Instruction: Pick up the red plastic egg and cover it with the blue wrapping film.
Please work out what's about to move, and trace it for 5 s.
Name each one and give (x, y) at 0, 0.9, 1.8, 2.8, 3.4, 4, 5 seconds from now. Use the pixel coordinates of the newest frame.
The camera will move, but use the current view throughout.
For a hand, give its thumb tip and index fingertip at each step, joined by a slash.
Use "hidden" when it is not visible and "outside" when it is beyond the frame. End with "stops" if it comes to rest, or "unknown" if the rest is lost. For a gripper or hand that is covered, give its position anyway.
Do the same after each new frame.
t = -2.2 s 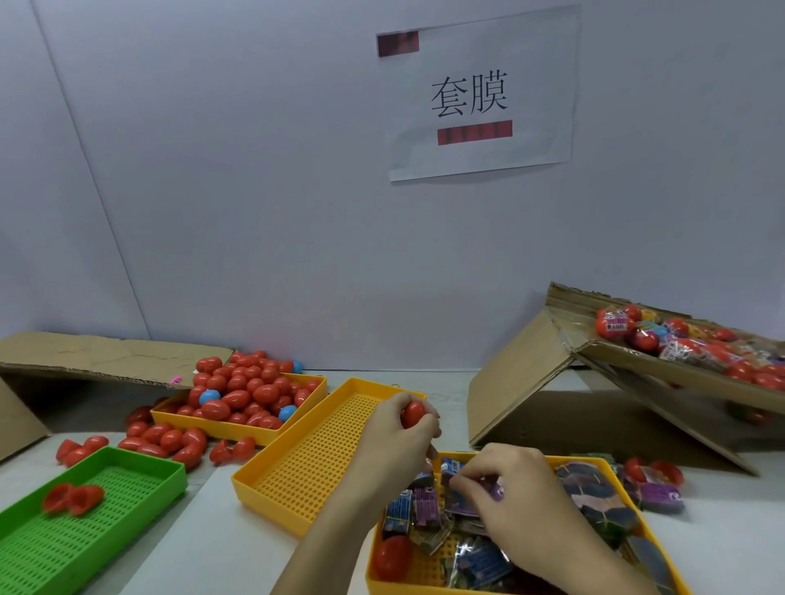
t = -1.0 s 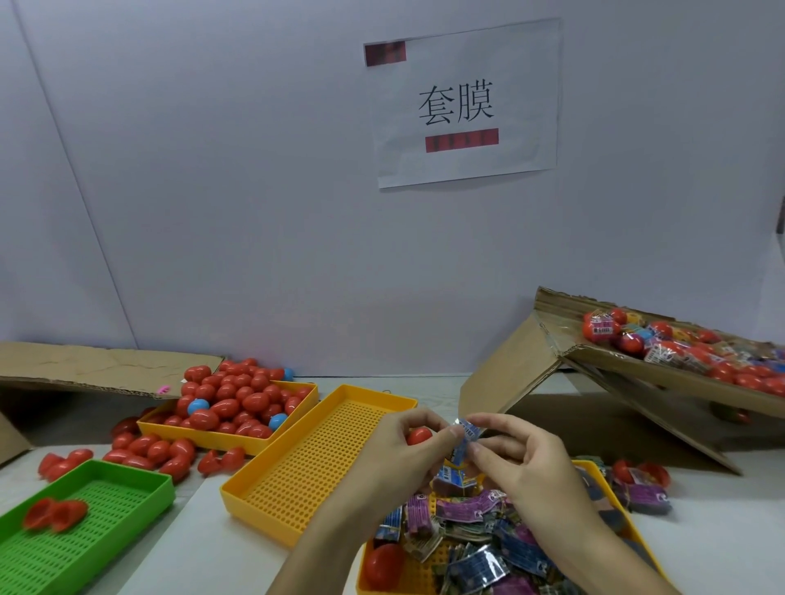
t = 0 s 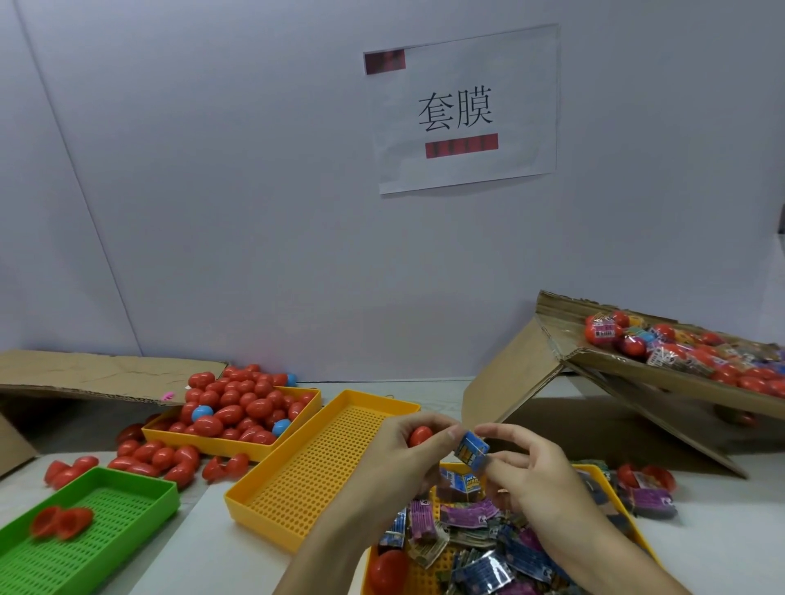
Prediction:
red plastic egg: (421, 437) (409, 429) (431, 438) (433, 439) (445, 435) (444, 415) (433, 402)
blue wrapping film: (472, 451) (456, 421) (482, 438) (484, 443) (499, 441) stops
left hand: (466, 428)/(475, 435) (449, 421)/(456, 408) (472, 421)/(480, 425) (482, 432)/(482, 431) (455, 437)/(456, 431) (478, 412)/(452, 392) (432, 391)/(435, 386)
right hand: (469, 457)/(469, 430) (481, 432)/(482, 418) (489, 425)/(482, 426) (487, 429)/(476, 437) (503, 428)/(495, 430) stops

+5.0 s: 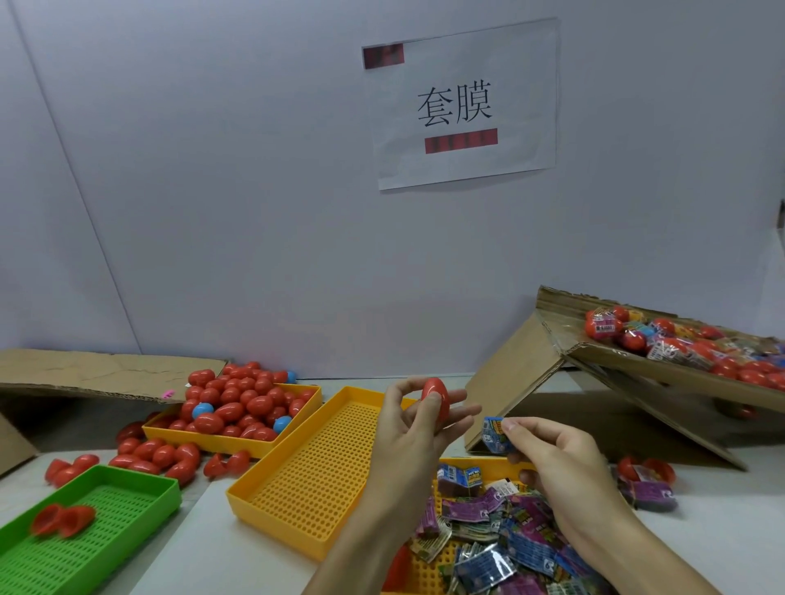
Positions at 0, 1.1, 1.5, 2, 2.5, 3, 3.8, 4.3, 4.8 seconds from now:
red plastic egg: (434, 397) (428, 404) (448, 415) (469, 436) (473, 432) (470, 427) (473, 436) stops
blue wrapping film: (497, 434) (497, 434) (498, 432) (498, 429) (491, 425) (483, 422) (489, 432) (496, 424) (494, 427)
left hand: (433, 386)/(436, 381) (423, 397)/(447, 391) (456, 416)/(449, 392) (482, 452)/(474, 421) (489, 442)/(471, 414) (482, 432)/(466, 409) (491, 449)/(474, 416) (494, 435)/(480, 421) (499, 446)/(485, 422)

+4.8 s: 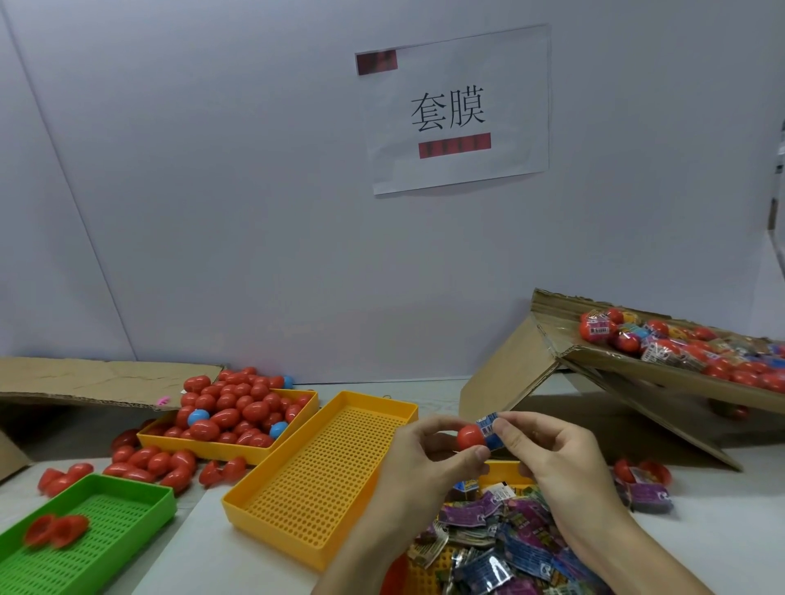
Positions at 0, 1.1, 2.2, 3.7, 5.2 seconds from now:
blue wrapping film: (489, 431) (484, 430) (479, 426) (478, 434) (472, 430)
left hand: (494, 450)/(481, 426) (490, 449)/(480, 422) (475, 421)/(471, 421) (467, 418)/(497, 432) (486, 426)/(506, 429)
right hand: (496, 425)/(489, 418) (491, 427)/(486, 421) (460, 456)/(474, 402) (463, 455)/(471, 405) (472, 452)/(475, 404)

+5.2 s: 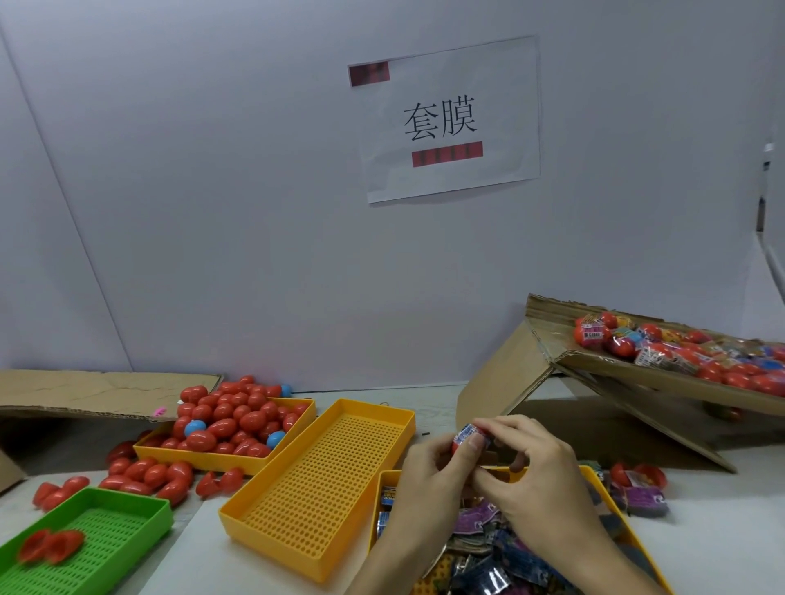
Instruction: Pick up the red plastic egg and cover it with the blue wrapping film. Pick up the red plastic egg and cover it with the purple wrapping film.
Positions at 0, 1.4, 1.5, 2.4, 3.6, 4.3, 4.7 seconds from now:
red plastic egg: (471, 442) (473, 443) (470, 443) (475, 441) (502, 326) hidden hidden
left hand: (481, 433)/(501, 436) (460, 428)/(491, 445) (457, 429)/(491, 441) (463, 435)/(486, 442) (518, 313)/(500, 329) (345, 389)/(346, 385) (322, 389)/(314, 386)
right hand: (468, 459)/(470, 411) (458, 462)/(465, 404) (456, 462)/(464, 405) (467, 454)/(467, 408) (485, 430)/(476, 405) (468, 460)/(451, 448) (458, 474)/(443, 465)

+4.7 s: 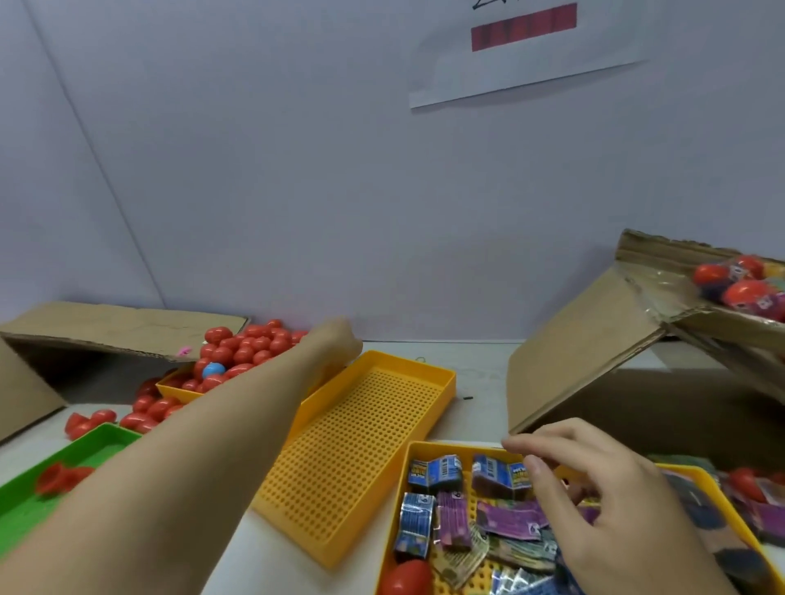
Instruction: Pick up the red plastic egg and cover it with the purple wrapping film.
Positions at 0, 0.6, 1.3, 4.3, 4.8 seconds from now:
left hand: (349, 339)/(342, 334) (356, 329)/(346, 329) (509, 321)/(515, 329) unknown
right hand: (512, 464)/(491, 452) (533, 447)/(513, 444) (551, 422)/(528, 412) unknown

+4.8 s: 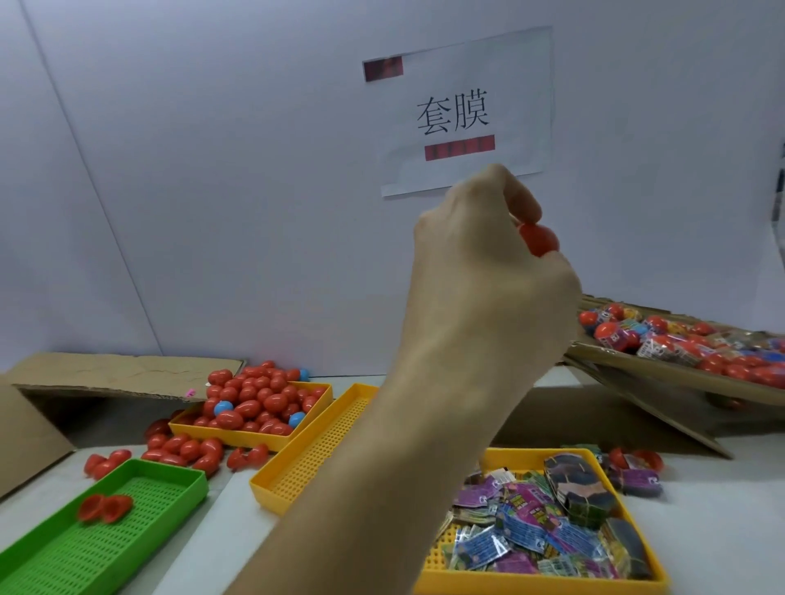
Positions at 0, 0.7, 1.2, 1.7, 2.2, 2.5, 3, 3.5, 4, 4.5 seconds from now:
red plastic egg: hidden hidden (407, 388) (446, 401) (438, 424) (443, 418) (423, 397) (410, 403) stops
purple wrapping film: (476, 494) (476, 494) (476, 494) (476, 494) (476, 494) (476, 494) (476, 494) (453, 499) hidden hidden

